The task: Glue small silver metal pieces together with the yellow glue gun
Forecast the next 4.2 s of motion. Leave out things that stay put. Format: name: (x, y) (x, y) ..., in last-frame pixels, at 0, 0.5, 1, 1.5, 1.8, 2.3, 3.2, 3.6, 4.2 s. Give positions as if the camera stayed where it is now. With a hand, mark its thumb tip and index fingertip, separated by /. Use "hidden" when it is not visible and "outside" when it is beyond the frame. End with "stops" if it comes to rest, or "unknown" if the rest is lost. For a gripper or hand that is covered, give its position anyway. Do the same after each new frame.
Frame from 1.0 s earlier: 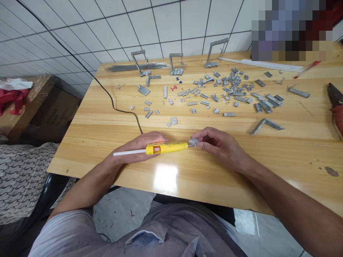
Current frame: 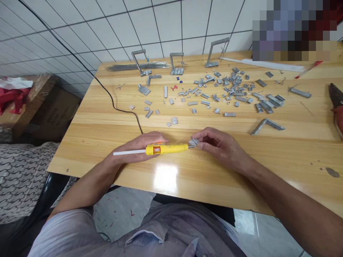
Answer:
yellow glue gun: (166, 148) (162, 149) (108, 96) (124, 116) (124, 118) (124, 117) (164, 154) (167, 158) (166, 157)
left hand: (163, 151)/(166, 150) (160, 153)/(164, 148) (108, 108)/(109, 102) (119, 124)/(122, 117) (119, 126)/(123, 119) (118, 125)/(121, 118) (158, 161)/(165, 149) (160, 163)/(168, 151) (160, 163)/(168, 152)

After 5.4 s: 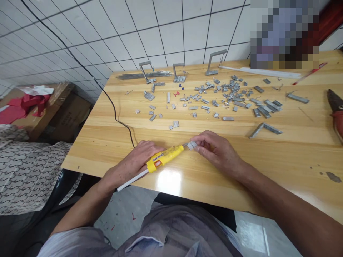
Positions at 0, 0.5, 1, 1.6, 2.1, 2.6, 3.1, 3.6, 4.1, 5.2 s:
right hand: (196, 146)/(190, 144) (196, 146)/(190, 143) (196, 146)/(191, 143) (195, 146)/(190, 144) (197, 146)/(191, 142) (193, 151)/(189, 148) (193, 151)/(189, 149) (193, 150)/(189, 150) (193, 150)/(190, 151) (191, 149)/(187, 148)

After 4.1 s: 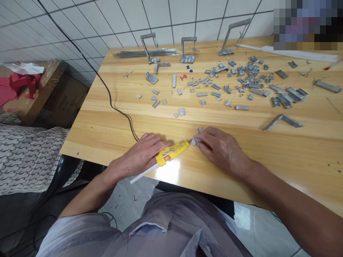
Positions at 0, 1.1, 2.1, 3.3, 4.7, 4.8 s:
yellow glue gun: (172, 152) (169, 149) (169, 155) (168, 156) (166, 151) (164, 149)
ribbed silver metal block: (196, 141) (196, 138) (197, 140) (199, 142) (201, 133) (201, 133)
left hand: (166, 155)/(174, 146) (163, 154)/(172, 144) (162, 159)/(173, 147) (161, 161)/(172, 148) (162, 155)/(168, 143) (164, 153)/(166, 142)
right hand: (199, 141)/(195, 141) (198, 140)/(193, 138) (199, 143)/(195, 140) (200, 145)/(196, 143) (203, 137)/(200, 134) (203, 137)/(200, 131)

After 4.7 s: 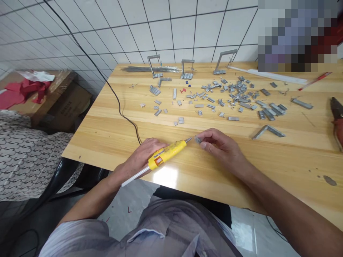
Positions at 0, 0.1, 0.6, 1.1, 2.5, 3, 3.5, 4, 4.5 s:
yellow glue gun: (167, 153) (165, 152) (162, 140) (164, 138) (164, 140) (164, 141) (122, 99) (133, 102) (133, 102)
ribbed silver metal block: (198, 139) (198, 139) (199, 139) (200, 140) (199, 140) (199, 138) (199, 138) (215, 128) (209, 135)
left hand: (162, 159)/(169, 148) (164, 157)/(167, 147) (168, 146)/(163, 146) (169, 146)/(167, 148) (168, 147)/(166, 151) (168, 147)/(167, 145) (121, 107)/(120, 103) (144, 110)/(142, 108) (196, 141)/(195, 136)
right hand: (199, 143)/(197, 140) (200, 143)/(197, 138) (202, 142)/(198, 139) (202, 143)/(198, 140) (201, 143)/(197, 140) (202, 142)/(198, 139) (202, 140)/(199, 137) (216, 131)/(214, 129) (212, 137)/(207, 134)

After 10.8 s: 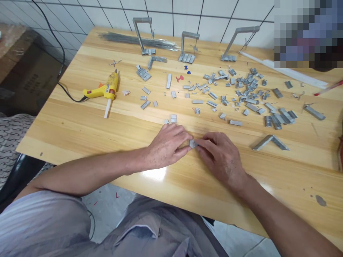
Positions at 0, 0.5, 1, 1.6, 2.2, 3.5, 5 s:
left hand: (190, 146)/(190, 141) (189, 146)/(190, 141) (190, 146)/(190, 142) (189, 146)/(189, 142) (190, 147)/(191, 141) (175, 138)/(176, 139) (191, 150)/(192, 137)
right hand: (199, 146)/(194, 142) (202, 145)/(199, 140) (203, 144)/(199, 143) (200, 145)/(197, 142) (200, 146)/(198, 142) (220, 189)/(214, 186) (216, 140)/(207, 136)

